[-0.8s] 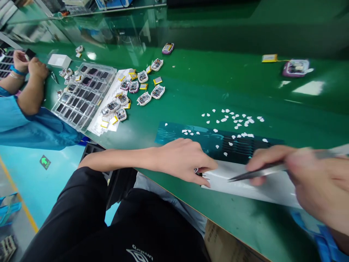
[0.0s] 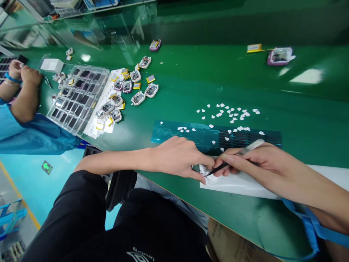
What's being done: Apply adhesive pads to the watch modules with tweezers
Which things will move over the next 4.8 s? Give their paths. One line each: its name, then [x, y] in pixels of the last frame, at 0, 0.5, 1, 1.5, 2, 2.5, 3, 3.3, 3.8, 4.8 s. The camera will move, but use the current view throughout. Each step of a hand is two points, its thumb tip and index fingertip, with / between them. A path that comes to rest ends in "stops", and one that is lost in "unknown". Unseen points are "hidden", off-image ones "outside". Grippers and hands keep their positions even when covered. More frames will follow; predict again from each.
metal tweezers: [236, 156] [236, 155] [251, 152] [282, 138] [277, 137] [275, 137] [279, 135] [277, 137] [286, 131] [284, 138]
purple watch module with battery: hidden hidden hidden [221, 153] [222, 154] [222, 155] [222, 156] [221, 155] [225, 160] [219, 153]
small white adhesive pad: hidden hidden [208, 175] [231, 152] [220, 152] [217, 152] hidden hidden hidden hidden
left hand: [206, 182]/[205, 168] [204, 180]/[203, 171] [203, 178]/[200, 172] [221, 161]/[232, 147] [220, 159]/[223, 146] [220, 160]/[220, 147] [220, 160]/[219, 147] [221, 159]/[216, 147] [223, 156]/[226, 157] [214, 148]/[223, 146]
right hand: [219, 157]/[215, 179] [221, 155]/[219, 176] [234, 153]/[228, 176] [276, 124]/[255, 146] [258, 129]/[240, 148] [252, 129]/[236, 148] [253, 130]/[239, 146] [248, 133]/[235, 151] [258, 131]/[251, 138] [251, 135]/[241, 137]

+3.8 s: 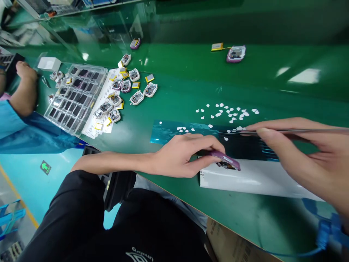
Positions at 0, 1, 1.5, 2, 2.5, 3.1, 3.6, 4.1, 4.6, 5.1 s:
metal tweezers: [286, 131] [284, 138] [306, 136] [270, 184] [245, 180] [246, 183] [257, 180] [255, 181] [257, 188] [249, 181]
purple watch module with battery: [225, 160] [219, 154] [206, 106] [205, 114] [199, 119] [198, 121] [201, 118] [203, 110] hidden hidden
purple watch module with battery: [236, 54] [236, 54] [236, 54] [236, 54] [236, 54] [236, 54] [236, 54] [236, 54] [236, 54] [198, 38]
left hand: [222, 156]/[226, 157] [213, 148]/[223, 146] [203, 116]/[206, 116] [211, 115]/[202, 118] [207, 123]/[191, 125] [219, 125]/[196, 124] [222, 127]/[206, 114] [210, 115]/[204, 102] [175, 64]/[182, 50] [189, 58]/[186, 51]
right hand: [258, 131]/[250, 138] [251, 135]/[241, 137] [269, 129]/[258, 118] [250, 166]/[240, 146] [238, 170]/[218, 151] [230, 173]/[218, 155] [247, 183]/[227, 154] [230, 152]/[228, 145] [228, 153]/[239, 158] [226, 153]/[223, 151]

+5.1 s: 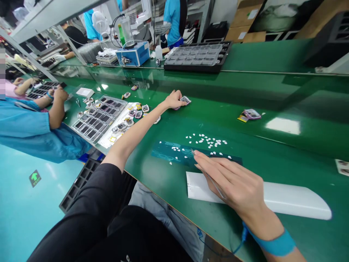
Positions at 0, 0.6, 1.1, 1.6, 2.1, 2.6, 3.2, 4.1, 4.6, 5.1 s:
metal tweezers: [210, 177] [220, 160] [219, 177] [224, 175] [221, 185] [219, 169] [221, 170] [224, 172] [244, 165] [228, 168]
purple watch module with battery: [185, 100] [193, 134] [194, 148] [194, 154] [194, 156] [192, 152] [191, 155] [195, 163] [200, 160] hidden
left hand: [185, 104]/[183, 99] [202, 135]/[201, 132] [201, 148]/[209, 148] [203, 151]/[206, 156] [203, 155]/[203, 157] [202, 153]/[202, 152] [198, 156]/[196, 153] [203, 167]/[197, 163] [206, 162]/[205, 159] [198, 193]/[182, 185]
right hand: [201, 163]/[193, 155] [217, 158]/[205, 147] [207, 154]/[205, 146] [210, 156]/[206, 151] [210, 162]/[204, 147] [216, 153]/[208, 136] [211, 161]/[199, 148] [203, 158]/[201, 162] [219, 151]/[214, 162] unknown

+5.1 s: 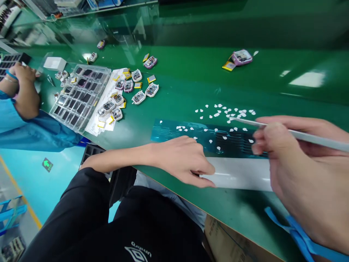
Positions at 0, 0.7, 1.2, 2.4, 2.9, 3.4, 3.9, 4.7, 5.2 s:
metal tweezers: [269, 155] [235, 154] [226, 158] [274, 133] [270, 135] [266, 138] stops
purple watch module with battery: hidden hidden hidden [189, 149] [214, 142] [220, 150] [220, 153] stops
small white adhesive pad: hidden hidden hidden [232, 145] [223, 147] [215, 149] [214, 150] [218, 151] [218, 151]
left hand: [212, 186]/[191, 175] [202, 175]/[201, 162] [204, 174]/[200, 162] [232, 136]/[215, 151] [212, 150]/[228, 139] [219, 161]/[225, 146] [225, 167]/[232, 152] [226, 170]/[228, 153] [220, 155]/[226, 151]

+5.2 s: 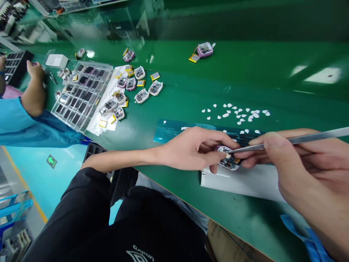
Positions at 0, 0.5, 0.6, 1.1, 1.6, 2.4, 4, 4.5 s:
metal tweezers: [288, 141] [302, 135] [305, 134] [286, 154] [330, 151] [325, 178] [281, 180] [282, 180]
purple watch module with battery: [228, 158] [232, 137] [235, 143] [232, 157] [230, 105] [215, 110] [220, 125] [219, 123]
left hand: [230, 160]/[238, 156] [238, 137]/[239, 140] [236, 143]/[238, 144] [223, 153]/[222, 152] [229, 123]/[234, 128] [230, 108]/[216, 113] [241, 128]/[218, 120] [241, 127]/[218, 115]

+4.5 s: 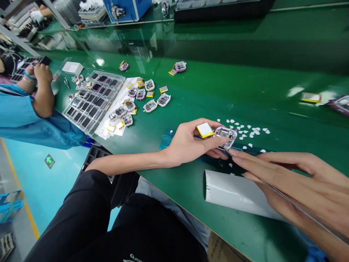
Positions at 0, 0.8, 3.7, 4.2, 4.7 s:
metal tweezers: [284, 195] [270, 194] hidden hidden [240, 181]
purple watch module with battery: [225, 138] [206, 106] hidden [179, 80] [179, 80]
purple watch module with battery: [180, 66] [180, 66] hidden hidden [214, 163]
left hand: [245, 143]/[223, 130] [204, 112]/[201, 112] unknown
right hand: [256, 179]/[237, 156] [243, 173]/[235, 157] unknown

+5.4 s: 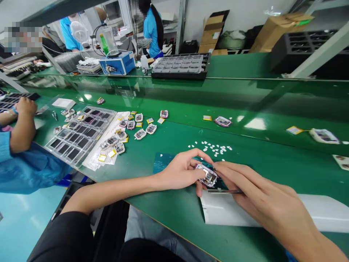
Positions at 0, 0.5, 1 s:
metal tweezers: [225, 191] [227, 196] [245, 203]
left hand: [206, 177]/[211, 164] [210, 178]/[208, 169] [215, 179]/[206, 174]
right hand: [245, 181]/[212, 164] [244, 184]/[220, 167] [226, 181]/[210, 165]

